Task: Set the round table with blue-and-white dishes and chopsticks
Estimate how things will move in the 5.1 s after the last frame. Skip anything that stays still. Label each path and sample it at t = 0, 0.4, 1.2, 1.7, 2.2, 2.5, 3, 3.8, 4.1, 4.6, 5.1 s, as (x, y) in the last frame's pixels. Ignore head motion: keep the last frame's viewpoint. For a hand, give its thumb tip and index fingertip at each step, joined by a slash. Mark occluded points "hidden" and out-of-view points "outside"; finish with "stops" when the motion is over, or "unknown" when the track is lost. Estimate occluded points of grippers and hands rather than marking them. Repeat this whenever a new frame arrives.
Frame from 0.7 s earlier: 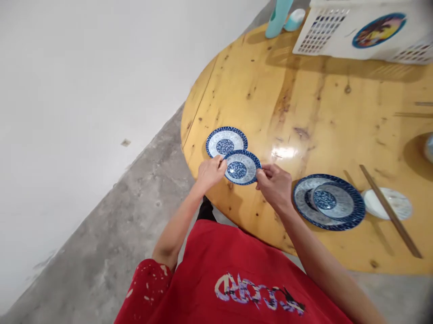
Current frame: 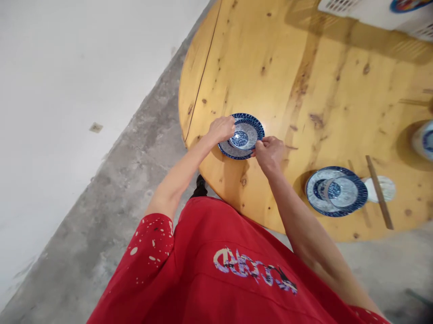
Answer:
left hand: (231, 126)/(231, 127) (233, 126)/(234, 123) (232, 126)/(233, 124) (238, 122)/(237, 124) (295, 225)/(291, 228) (380, 301)/(370, 302) outside outside outside outside outside
right hand: (257, 144)/(255, 142) (256, 147)/(254, 143) (255, 146)/(254, 143) (269, 169)/(263, 178) (305, 231)/(291, 230) (385, 315)/(354, 294) outside/(413, 298) outside outside outside outside

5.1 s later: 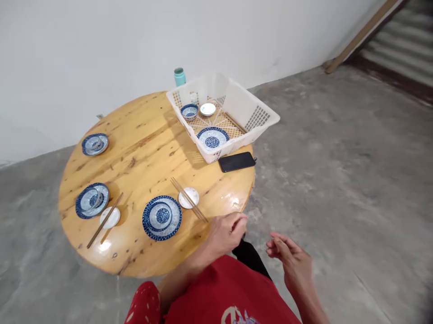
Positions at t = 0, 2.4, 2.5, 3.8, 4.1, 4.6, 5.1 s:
small white saucer: (208, 109) (210, 109) (209, 106) (202, 111) (205, 117) (209, 127) (205, 217)
pair of wooden chopsticks: hidden hidden (239, 129) (232, 100) (222, 119) (223, 113) (254, 133)
left hand: (243, 221)/(251, 224) (205, 113)/(204, 118) (204, 111)/(205, 116) (196, 125)/(203, 134) (199, 131)/(206, 140) (203, 141)/(214, 152) (201, 229)/(216, 238)

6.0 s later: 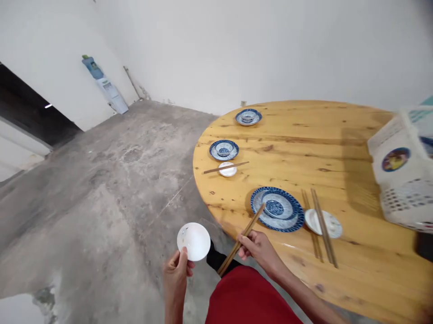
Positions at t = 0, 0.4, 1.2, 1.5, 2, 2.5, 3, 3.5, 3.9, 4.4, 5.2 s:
small white saucer: (194, 241) (167, 193) (155, 142) (161, 125) (176, 106) (200, 87) (235, 72) (273, 69) (310, 72) (328, 88) (291, 90)
pair of wooden chopsticks: (242, 238) (200, 195) (171, 154) (174, 134) (185, 110) (199, 99) (234, 82) (252, 85) (274, 80) (272, 84) (268, 90)
left hand: (187, 245)/(190, 265) (163, 196)/(162, 211) (154, 145)/(151, 152) (159, 128)/(157, 135) (175, 108)/(172, 115) (199, 89)/(195, 95) (233, 75)/(227, 81) (271, 71)/(265, 73) (310, 74)/(303, 76) (328, 89)/(321, 89) (295, 91)/(293, 92)
right hand: (234, 233)/(239, 242) (195, 191)/(198, 198) (167, 151)/(170, 157) (172, 131)/(173, 136) (184, 108)/(185, 112) (199, 96)/(198, 100) (235, 79)/(233, 84) (255, 81)/(251, 87) (279, 75)/(273, 83) unknown

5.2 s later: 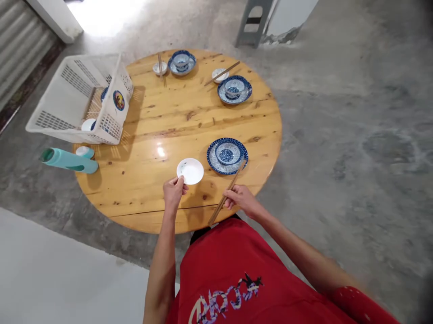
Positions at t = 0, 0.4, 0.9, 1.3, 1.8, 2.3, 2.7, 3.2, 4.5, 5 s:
small white saucer: (190, 171) (252, 131) (267, 124) (254, 130) (247, 133) stops
pair of wooden chopsticks: (227, 192) (280, 149) (277, 122) (260, 126) (255, 130) (257, 121) (253, 122) (249, 135) (245, 137) (244, 138)
left hand: (184, 177)/(187, 186) (238, 140)/(242, 151) (259, 136)/(269, 140) (251, 141)/(261, 142) (250, 144)/(257, 141) (249, 143)/(257, 143) (274, 133)/(279, 138) (270, 138)/(275, 141) stops
right hand: (221, 195)/(225, 198) (272, 150)/(276, 154) (274, 128)/(280, 128) (259, 130)/(264, 130) (256, 133)/(262, 129) (258, 126)/(262, 123) (255, 130)/(260, 126) (252, 136)/(256, 135) (248, 138)/(243, 139) (247, 138)/(242, 140)

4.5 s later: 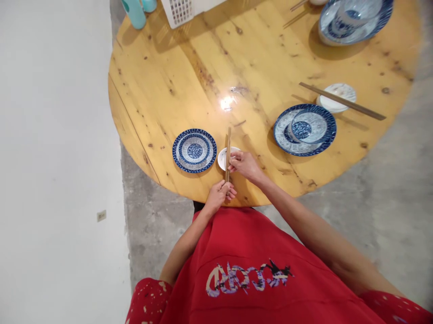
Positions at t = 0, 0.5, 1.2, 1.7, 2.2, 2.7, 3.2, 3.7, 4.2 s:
left hand: (233, 182)/(232, 188) (232, 181)/(231, 188) (233, 182)/(233, 188) (234, 180)/(232, 187) (231, 181)/(229, 189) (222, 167)/(223, 161) (225, 161)/(227, 160) (224, 159)/(225, 156) (220, 156)/(221, 152)
right hand: (229, 163)/(226, 158) (228, 162)/(227, 157) (247, 163)/(246, 159) (242, 163)/(242, 159) (239, 163)/(237, 158) (263, 176)/(262, 173) (286, 188)/(283, 183) (284, 193)/(283, 189) (298, 201)/(295, 198)

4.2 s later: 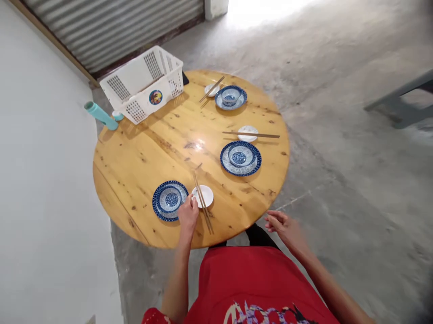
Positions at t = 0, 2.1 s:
left hand: (193, 199)/(195, 195) (297, 63)/(295, 67)

